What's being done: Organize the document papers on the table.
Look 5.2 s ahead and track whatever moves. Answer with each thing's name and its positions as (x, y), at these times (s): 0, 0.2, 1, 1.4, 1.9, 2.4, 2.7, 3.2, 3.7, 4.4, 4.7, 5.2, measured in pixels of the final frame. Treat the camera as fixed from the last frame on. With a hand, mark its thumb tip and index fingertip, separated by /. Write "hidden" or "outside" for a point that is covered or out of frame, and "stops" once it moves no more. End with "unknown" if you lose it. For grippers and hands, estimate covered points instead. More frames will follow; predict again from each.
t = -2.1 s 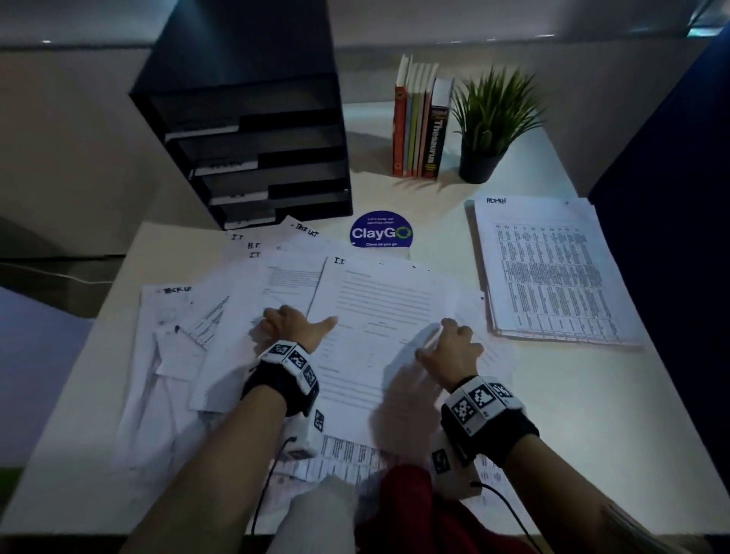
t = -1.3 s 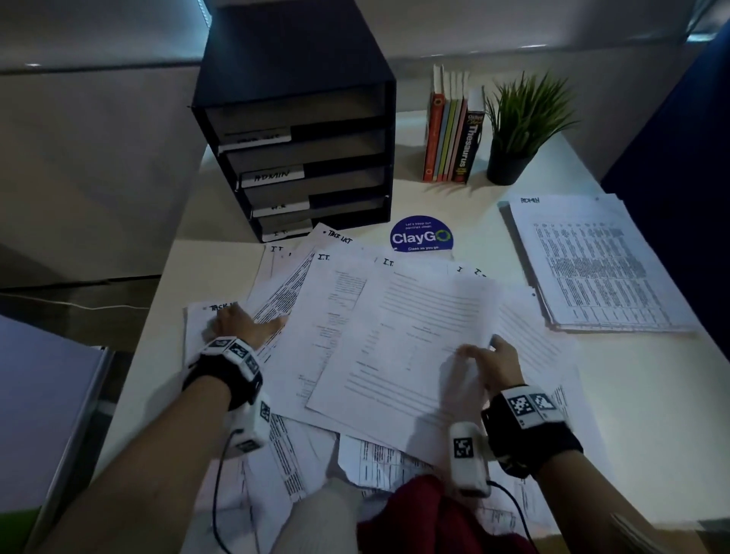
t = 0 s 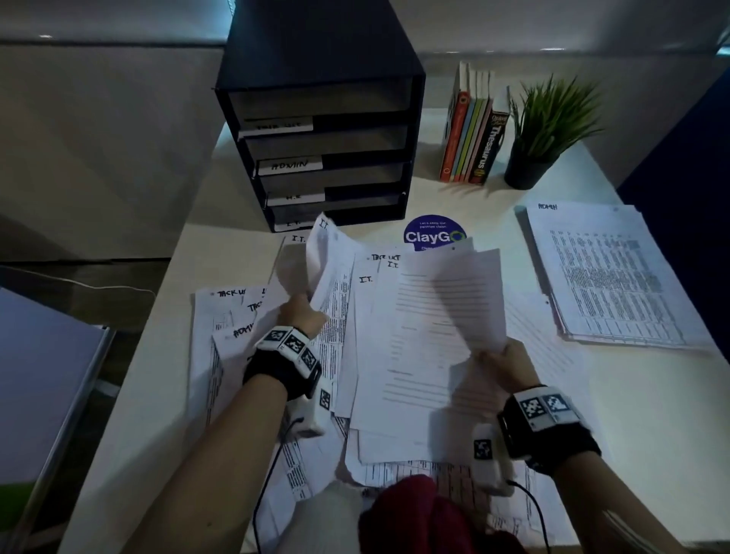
bundle of mixed H.R., I.T. and task list sheets: (431, 348) (430, 351) (436, 364) (446, 382) (434, 368) (442, 231) (495, 139) (444, 284) (526, 236) (611, 268) stops
left hand: (322, 315)/(313, 303) (309, 243)/(305, 228) (381, 338)/(330, 324) (407, 360)/(353, 348) (385, 350)/(355, 331) (348, 232)/(342, 253) (352, 170)/(348, 142) (388, 273)/(380, 253) (452, 207)/(461, 199) (558, 281)/(535, 259) (555, 276)/(530, 259) (449, 323)/(391, 294)
right hand: (477, 357)/(483, 355) (470, 351)/(476, 350) (481, 372)/(490, 367) (497, 390)/(506, 379) (479, 387)/(494, 371) (465, 346)/(474, 363) (517, 244)/(528, 212) (510, 303)/(522, 280) (587, 297)/(599, 316) (691, 297)/(692, 276) (645, 326)/(663, 314) (521, 372)/(511, 349)

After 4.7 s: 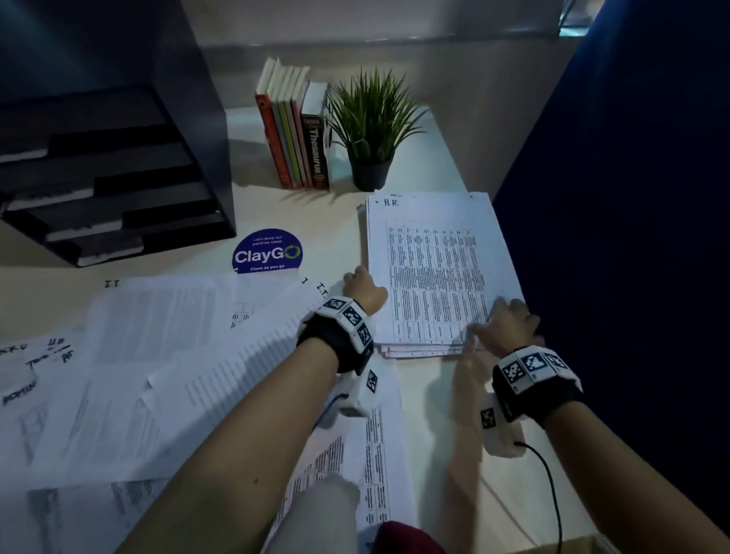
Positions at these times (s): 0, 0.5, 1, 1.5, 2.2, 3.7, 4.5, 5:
bundle of text sheets marked I.T.: (234, 377) (234, 377) (209, 388) (180, 425) (186, 426) outside (83, 323) (312, 214)
left hand: (375, 290)/(360, 270) (262, 355)/(207, 326) (207, 356)/(207, 333) (111, 393)/(35, 388) (54, 409)/outside unknown
right hand: (472, 330)/(494, 314) (331, 401)/(330, 374) (306, 379)/(365, 351) (276, 391)/(298, 386) (259, 391)/(282, 389) outside/(23, 186) (169, 297)/(169, 284) (397, 300)/(393, 309)

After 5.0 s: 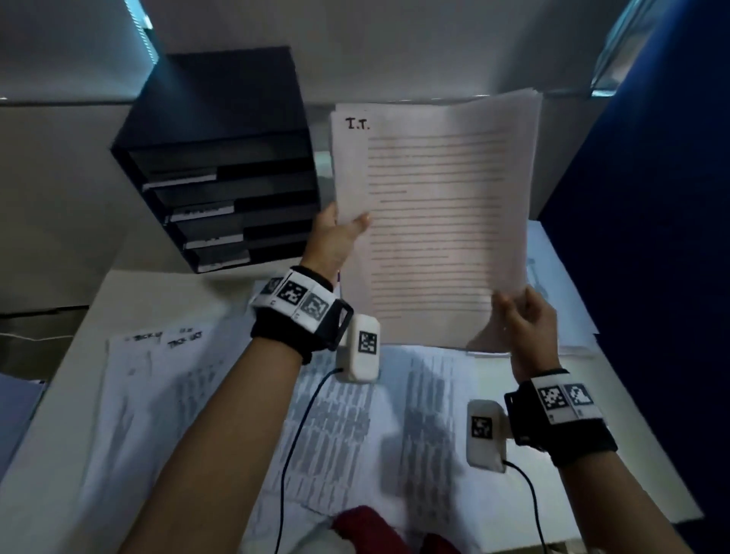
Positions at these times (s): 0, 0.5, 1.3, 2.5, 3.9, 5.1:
bundle of text sheets marked I.T.: (433, 223) (524, 277) (519, 292) stops
bundle of table sheets marked H.R.: (336, 434) (336, 434) (336, 434) (329, 367) (347, 391) (330, 244)
left hand: (371, 217)/(367, 206) (462, 299)/(460, 288) (332, 313)/(310, 301) (247, 357)/(232, 357) (312, 378)/(308, 356) (253, 273)/(235, 251)
right hand: (497, 294)/(498, 299) (587, 310)/(579, 307) (472, 346)/(473, 335) (402, 314)/(402, 321) (386, 371)/(410, 367) (393, 268)/(438, 235)

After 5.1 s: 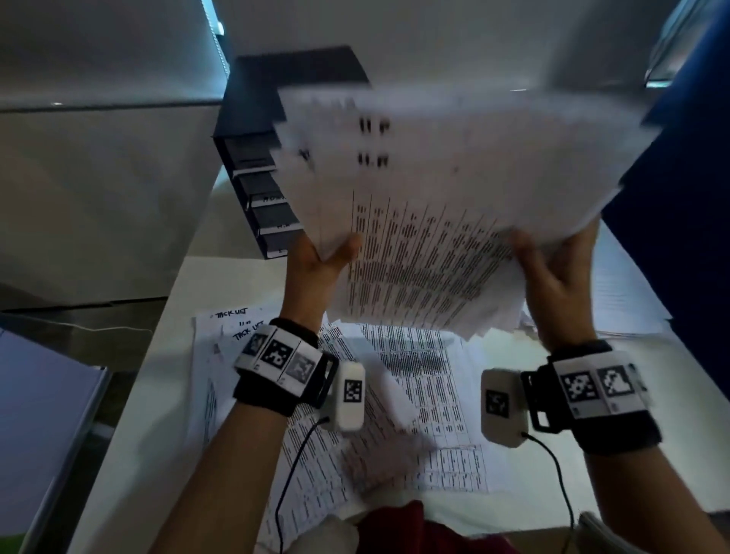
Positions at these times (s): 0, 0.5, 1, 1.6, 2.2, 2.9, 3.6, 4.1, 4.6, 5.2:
bundle of table sheets marked H.R.: (439, 211) (414, 282) (470, 203) (582, 268) stops
bundle of table sheets marked ADMIN: (422, 383) (422, 383) (422, 383) (422, 383) (422, 383) (410, 323) (380, 273) (351, 383) (376, 282) (370, 300)
table sheets marked TASK LIST: (234, 354) (234, 354) (234, 354) (234, 354) (234, 354) (332, 405) (302, 396) (277, 296) (314, 172) hidden
left hand: (361, 241)/(351, 218) (365, 272)/(363, 257) (423, 189)/(419, 183) (525, 292)/(516, 289) (424, 305)/(418, 306) (298, 368)/(234, 370) (262, 342)/(244, 338) (305, 338)/(268, 350) (320, 271)/(317, 261) (322, 285)/(310, 278)
right hand: (509, 229)/(556, 197) (473, 284)/(483, 267) (545, 288)/(545, 289) (668, 328)/(653, 309) (539, 315)/(535, 306) (410, 355)/(429, 350) (403, 260)/(415, 250) (374, 363)/(402, 365) (417, 307)/(430, 304) (431, 309)/(432, 283)

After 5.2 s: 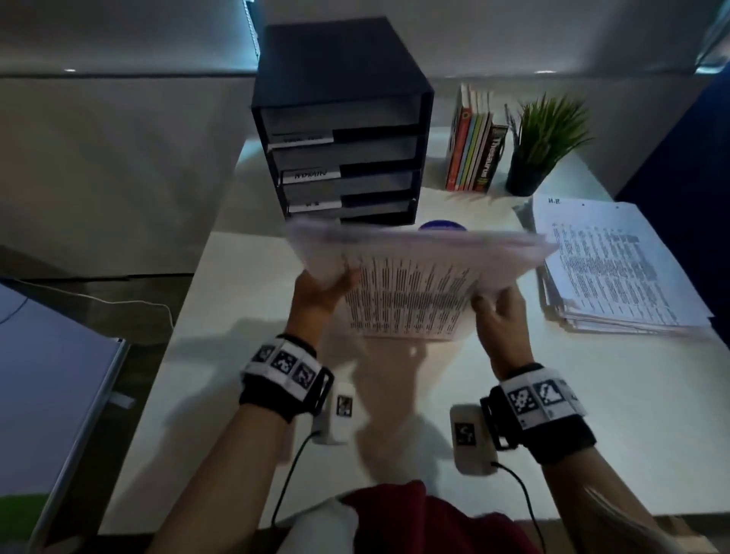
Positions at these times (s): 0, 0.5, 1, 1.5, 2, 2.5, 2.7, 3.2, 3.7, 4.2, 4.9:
thick stack of printed documents: (614, 265) (614, 265) (614, 265) (614, 265) (614, 265) (614, 265) (614, 265) (614, 265) (614, 265) (609, 271) (515, 307)
bundle of table sheets marked ADMIN: (408, 283) (426, 277) (558, 160) (697, 167) (605, 259) (585, 257) (575, 252) (565, 304) (565, 304) (582, 202) (481, 226)
table sheets marked TASK LIST: hidden hidden hidden (654, 306) (624, 345) (595, 263) (594, 246) outside (589, 269) (607, 275) (520, 313)
left hand: (363, 265)/(349, 257) (377, 266)/(371, 248) (480, 149)/(485, 130) (591, 219)/(583, 215) (558, 299)/(548, 296) (554, 235)/(550, 227) (552, 206)/(552, 195) (638, 145)/(616, 129) (541, 273)/(504, 268) (568, 271)/(529, 272) (491, 299)/(442, 314)
right hand: (473, 295)/(474, 268) (490, 273)/(502, 251) (618, 192)/(650, 183) outside (679, 279)/(689, 285) (667, 287)/(654, 288) (636, 290)/(639, 287) (643, 286)/(633, 285) (643, 273)/(659, 293) (636, 283)/(669, 292) (546, 311)/(563, 317)

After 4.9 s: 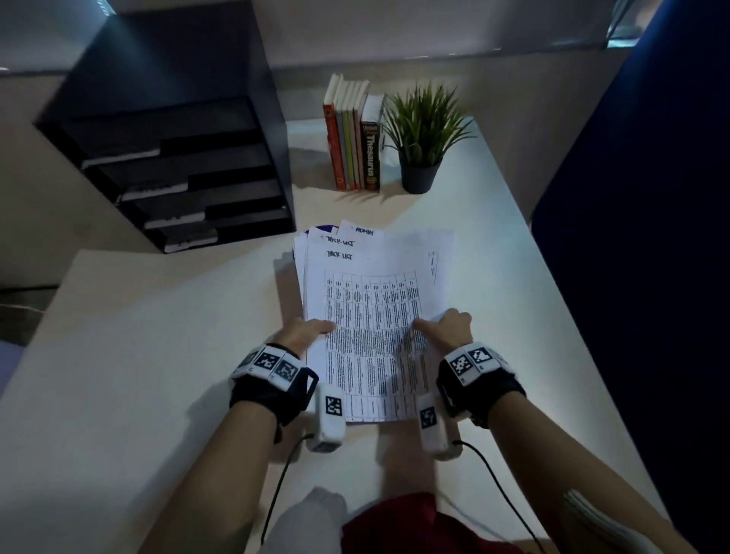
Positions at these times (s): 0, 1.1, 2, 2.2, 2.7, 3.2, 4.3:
thick stack of printed documents: (372, 323) outside hidden hidden hidden hidden outside
bundle of table sheets marked ADMIN: (367, 230) (267, 30) hidden hidden hidden hidden hidden
table sheets marked TASK LIST: (372, 331) (227, 249) (165, 345) (159, 341) (189, 310) (168, 320) (243, 329)
left hand: (346, 317)/(313, 330) (152, 283)/(143, 260) (78, 316)/(107, 274) (56, 315)/(106, 277) (98, 276)/(108, 250) (103, 288)/(120, 252) (182, 308)/(186, 306)
right hand: (409, 324)/(429, 328) (308, 281)/(343, 228) (268, 289)/(294, 224) (262, 279)/(252, 220) (279, 291)/(283, 254) (256, 265)/(256, 201) (286, 316)/(306, 312)

